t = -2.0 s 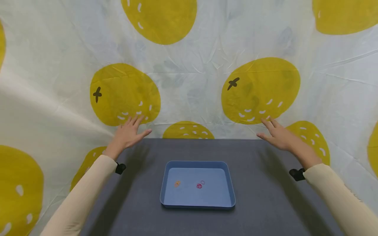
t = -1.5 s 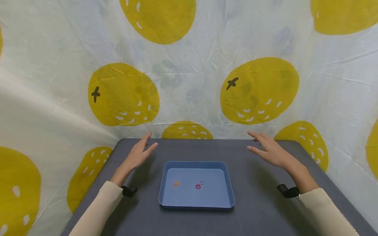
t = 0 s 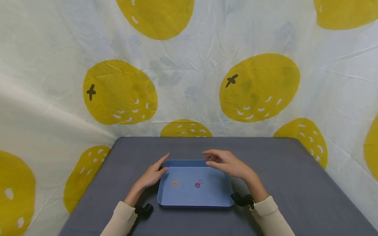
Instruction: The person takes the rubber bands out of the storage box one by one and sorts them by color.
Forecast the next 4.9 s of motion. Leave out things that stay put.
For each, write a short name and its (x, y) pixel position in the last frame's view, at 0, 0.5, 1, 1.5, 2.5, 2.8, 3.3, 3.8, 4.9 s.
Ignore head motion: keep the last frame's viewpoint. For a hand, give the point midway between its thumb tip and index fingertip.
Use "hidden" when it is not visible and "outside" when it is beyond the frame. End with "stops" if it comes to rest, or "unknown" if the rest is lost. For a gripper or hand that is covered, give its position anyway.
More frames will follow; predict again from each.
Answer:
orange rubber band: (177, 182) (177, 182) (177, 182) (177, 182) (176, 182) (176, 182) (177, 181) (181, 177) (204, 170)
right hand: (208, 160) (195, 160) (182, 170) (179, 180) (180, 183) (180, 182) (181, 181) (185, 177) (208, 170)

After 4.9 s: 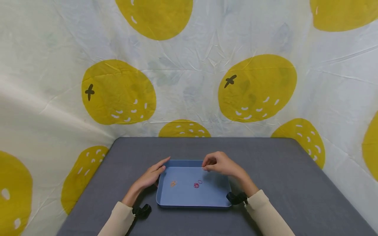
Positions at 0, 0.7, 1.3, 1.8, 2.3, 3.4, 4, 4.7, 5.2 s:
orange rubber band: (203, 170) (226, 165) (240, 163) (244, 167) (245, 169) stops
right hand: (207, 170) (231, 166) (246, 165) (249, 167) (249, 171) (251, 171) (248, 166) (244, 163) (241, 162)

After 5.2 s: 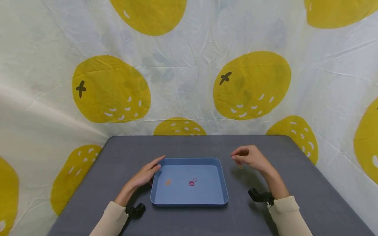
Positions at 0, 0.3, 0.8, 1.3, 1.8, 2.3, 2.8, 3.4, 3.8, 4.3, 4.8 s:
right hand: (237, 159) (233, 159) (223, 161) (209, 161) (197, 163) (184, 166) (174, 168) (172, 169) (170, 171) (173, 178) (172, 181)

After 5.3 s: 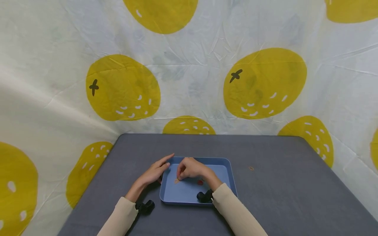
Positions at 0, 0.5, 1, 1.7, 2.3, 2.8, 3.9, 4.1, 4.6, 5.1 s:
orange rubber band: (178, 180) (178, 179) (178, 178) (192, 166) (216, 158) (235, 158) (256, 165) (258, 167) stops
right hand: (182, 179) (182, 179) (182, 178) (195, 167) (221, 159) (239, 158) (263, 165) (264, 167) stops

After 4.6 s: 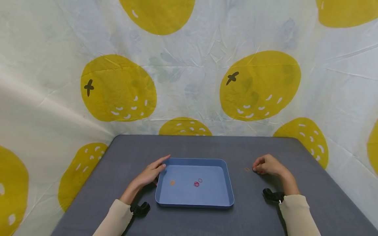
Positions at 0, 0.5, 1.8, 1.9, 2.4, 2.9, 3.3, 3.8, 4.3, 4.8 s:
right hand: (258, 171) (258, 170) (252, 159) (250, 158) (236, 157) (208, 160) (190, 162) (178, 168) (175, 176) (174, 182)

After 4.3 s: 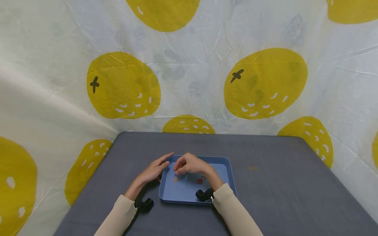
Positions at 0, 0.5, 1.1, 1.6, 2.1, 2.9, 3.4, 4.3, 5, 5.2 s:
orange rubber band: (176, 179) (176, 179) (176, 178) (176, 178) (175, 178) (174, 176) (176, 170) (197, 165) (218, 164) (224, 164)
right hand: (179, 173) (178, 179) (179, 180) (179, 178) (179, 177) (178, 175) (180, 170) (201, 166) (223, 165) (230, 164)

